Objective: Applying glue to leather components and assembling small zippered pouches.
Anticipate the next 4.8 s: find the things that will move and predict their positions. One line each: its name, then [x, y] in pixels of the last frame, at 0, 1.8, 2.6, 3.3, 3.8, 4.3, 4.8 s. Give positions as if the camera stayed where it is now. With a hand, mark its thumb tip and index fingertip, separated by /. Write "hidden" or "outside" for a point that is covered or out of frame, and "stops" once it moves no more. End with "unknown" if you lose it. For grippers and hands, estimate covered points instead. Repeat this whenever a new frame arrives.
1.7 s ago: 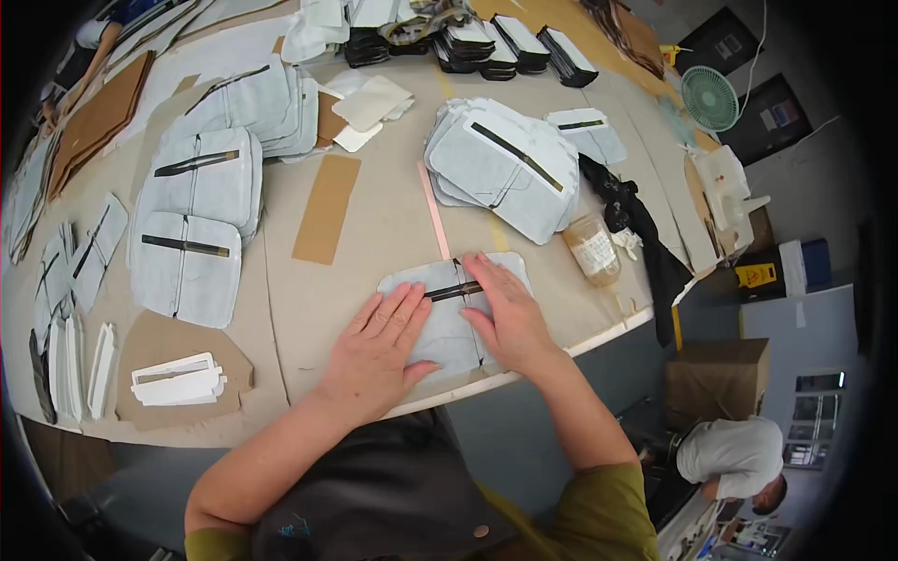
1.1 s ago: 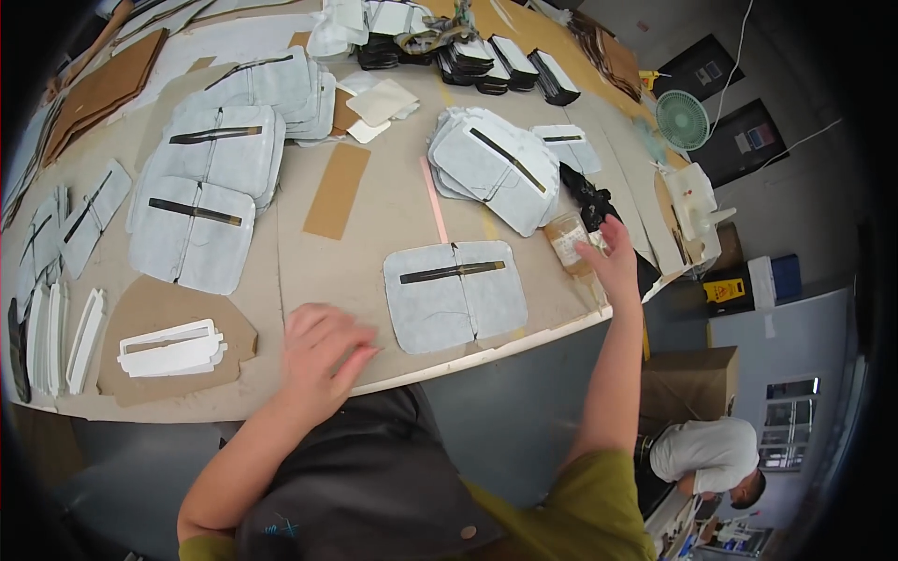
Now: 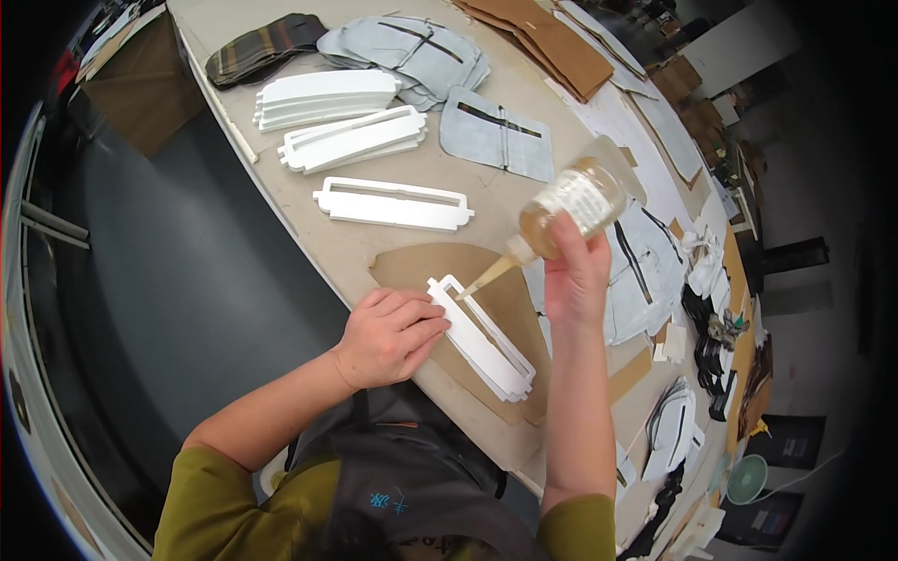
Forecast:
glue squeeze bottle: [572, 209] [550, 250] [652, 292] [565, 240] [561, 225] [566, 235] [598, 276]
right hand: [563, 214]/[565, 190] [531, 266]/[545, 235] [663, 303]/[640, 270] [516, 256]/[555, 218] [519, 246]/[551, 215] [535, 255]/[562, 225] [569, 293]/[592, 261]

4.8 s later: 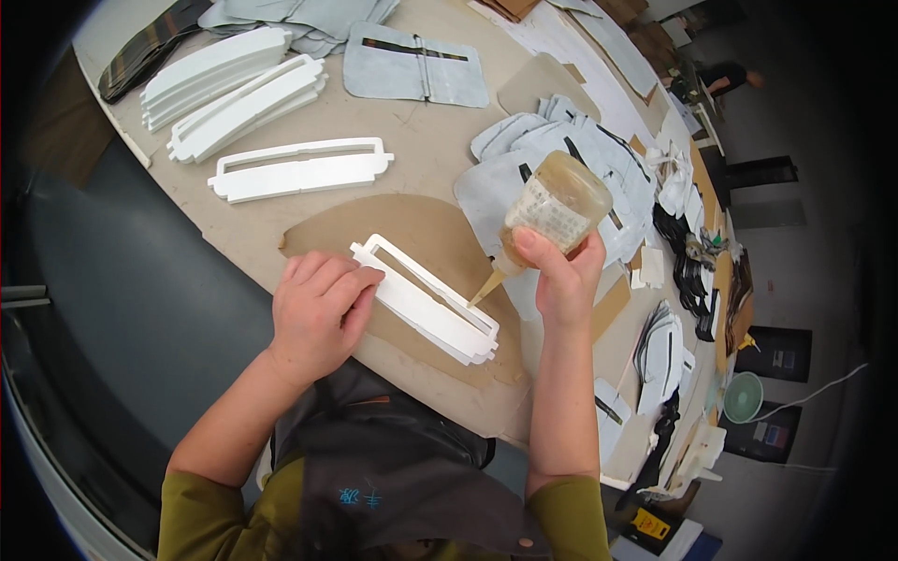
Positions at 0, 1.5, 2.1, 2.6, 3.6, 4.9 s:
glue squeeze bottle: [556, 210] [461, 163] [457, 170] [492, 205] [694, 407] [649, 437]
left hand: [365, 291]/[375, 279] [343, 285]/[369, 242] [342, 286]/[369, 241] [337, 279]/[364, 245] [379, 318]/[394, 301] [441, 327]/[441, 328]
right hand: [523, 234]/[547, 192] [420, 195]/[459, 149] [425, 200]/[457, 157] [461, 239]/[482, 192] [700, 412]/[692, 392] [499, 396]/[501, 377]

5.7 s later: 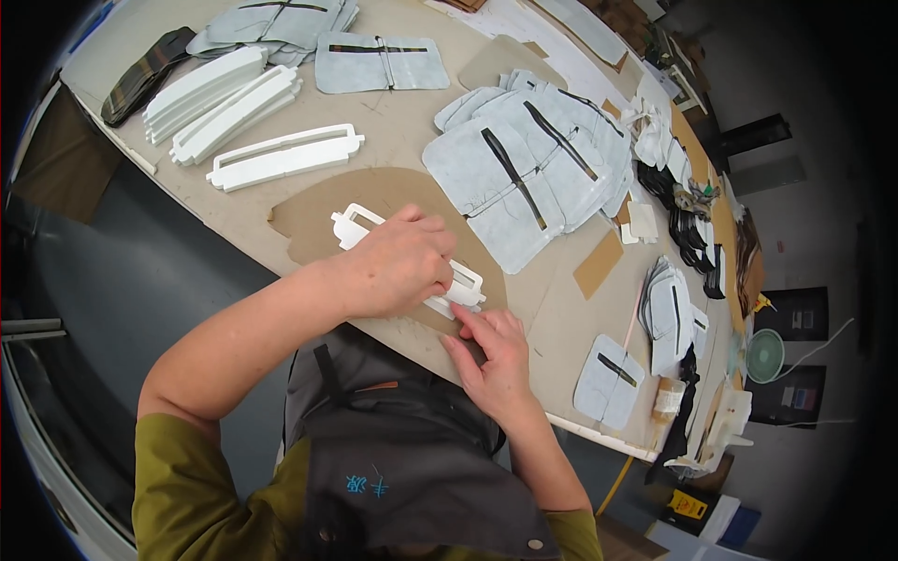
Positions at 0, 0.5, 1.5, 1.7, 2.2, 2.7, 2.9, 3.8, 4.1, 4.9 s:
white slotted reinforcement strip: [407, 257] [410, 252] [392, 133] [624, 294] [635, 374] [637, 379] [626, 375] [609, 363] stops
left hand: [434, 294]/[434, 289] [432, 295]/[438, 281] [405, 124]/[394, 106] [581, 280]/[585, 268] [609, 359]/[619, 323] [598, 342]/[588, 337] [593, 341]/[584, 339] [570, 332]/[560, 329] stops
right hand: [448, 341]/[451, 311] [447, 334]/[453, 306] [489, 295]/[502, 286] [624, 320]/[646, 309] [645, 379]/[649, 375] [653, 394]/[655, 386] [641, 383]/[642, 372] [622, 372]/[624, 376] stops

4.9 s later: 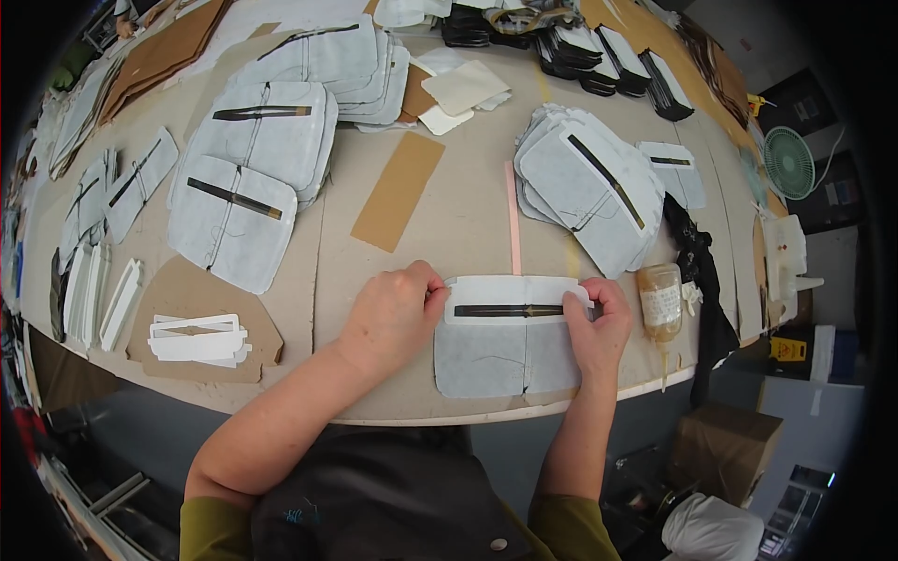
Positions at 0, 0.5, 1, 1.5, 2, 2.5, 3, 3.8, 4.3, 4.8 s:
left hand: [440, 292]/[429, 291] [423, 295]/[414, 277] [514, 317]/[533, 302] [517, 318]/[534, 304] [516, 320]/[534, 303] [515, 321]/[533, 304] [514, 320]/[533, 303] [488, 383]/[505, 351] [470, 380]/[488, 350] [436, 351]/[446, 331]
right hand: [572, 296]/[580, 297] [564, 295]/[574, 296] [563, 294]/[573, 297] [581, 295]/[587, 294] [582, 297]/[586, 297] [579, 302]/[585, 298] [579, 322]/[583, 304] [580, 329]/[591, 311] [537, 325]/[546, 308] [534, 325]/[545, 311]

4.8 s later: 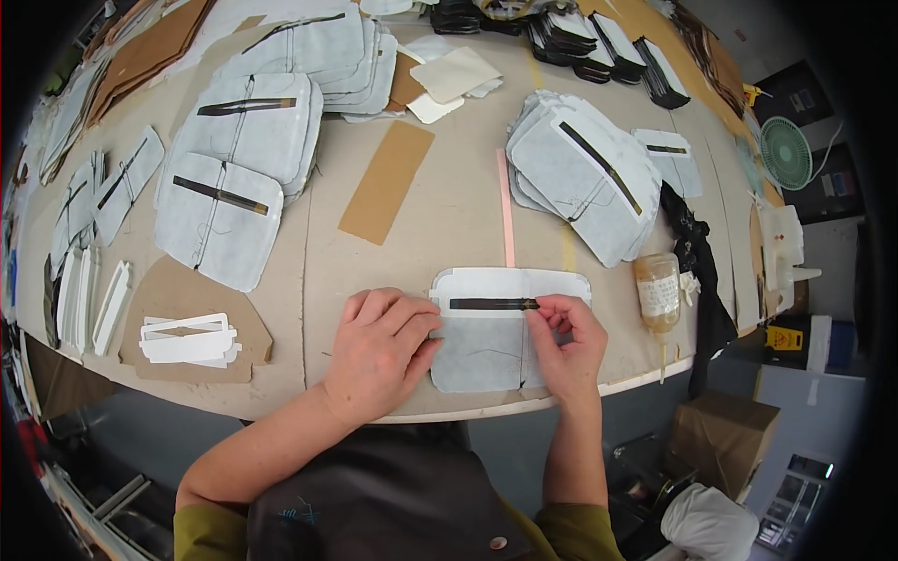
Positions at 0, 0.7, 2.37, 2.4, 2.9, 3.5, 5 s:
white slotted reinforcement strip: [511, 293] [505, 294] [522, 295] [524, 295] [520, 293] [526, 295] [533, 295]
left hand: [429, 345]/[439, 324] [432, 345]/[449, 316] [443, 317]/[461, 288] [443, 318]/[462, 289] [485, 338]/[504, 305] [482, 338]/[504, 305] [473, 338]/[505, 315]
right hand: [529, 317]/[540, 302] [483, 306]/[479, 293] [536, 304]/[540, 286] [535, 303]/[539, 286] [526, 289]/[531, 280] [547, 298]/[550, 288] [579, 303]/[579, 290]

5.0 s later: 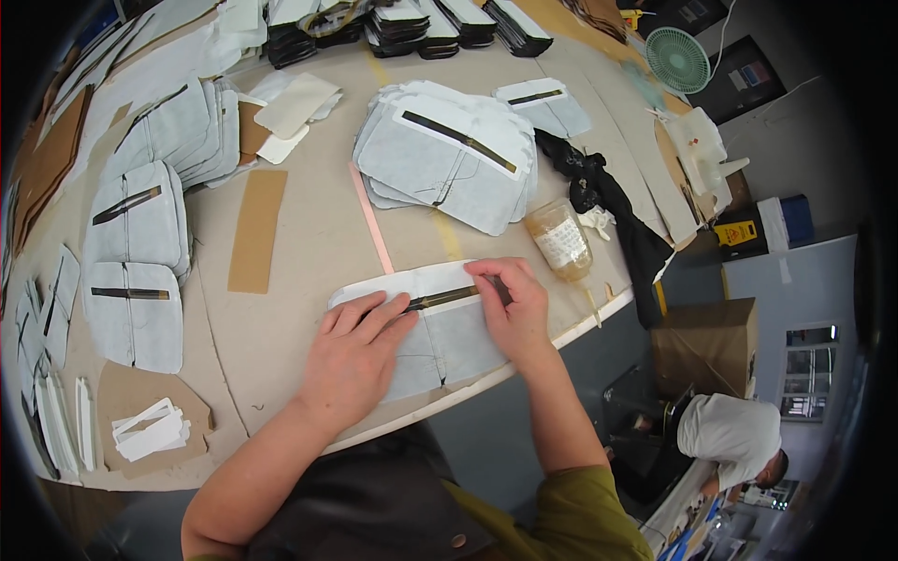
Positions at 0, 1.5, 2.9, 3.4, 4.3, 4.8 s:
white slotted reinforcement strip: [415, 293] [410, 296] [471, 138] stops
pale blue zippered pouch panel: [424, 330] [420, 330] [457, 175] [456, 162] stops
pale blue zippered pouch panel: [135, 316] [135, 316] [135, 316] [134, 305] [376, 326] [403, 331]
left hand: [385, 349]/[407, 318] [360, 364]/[363, 335] [335, 355]/[331, 342] [194, 325]/[169, 290] [345, 356]/[332, 300] [382, 376]/[365, 312]
right hand: [482, 280]/[476, 268] [477, 296]/[488, 271] [540, 153]/[548, 138] [380, 250]/[374, 237] [435, 281]/[430, 235] [437, 298]/[431, 263]

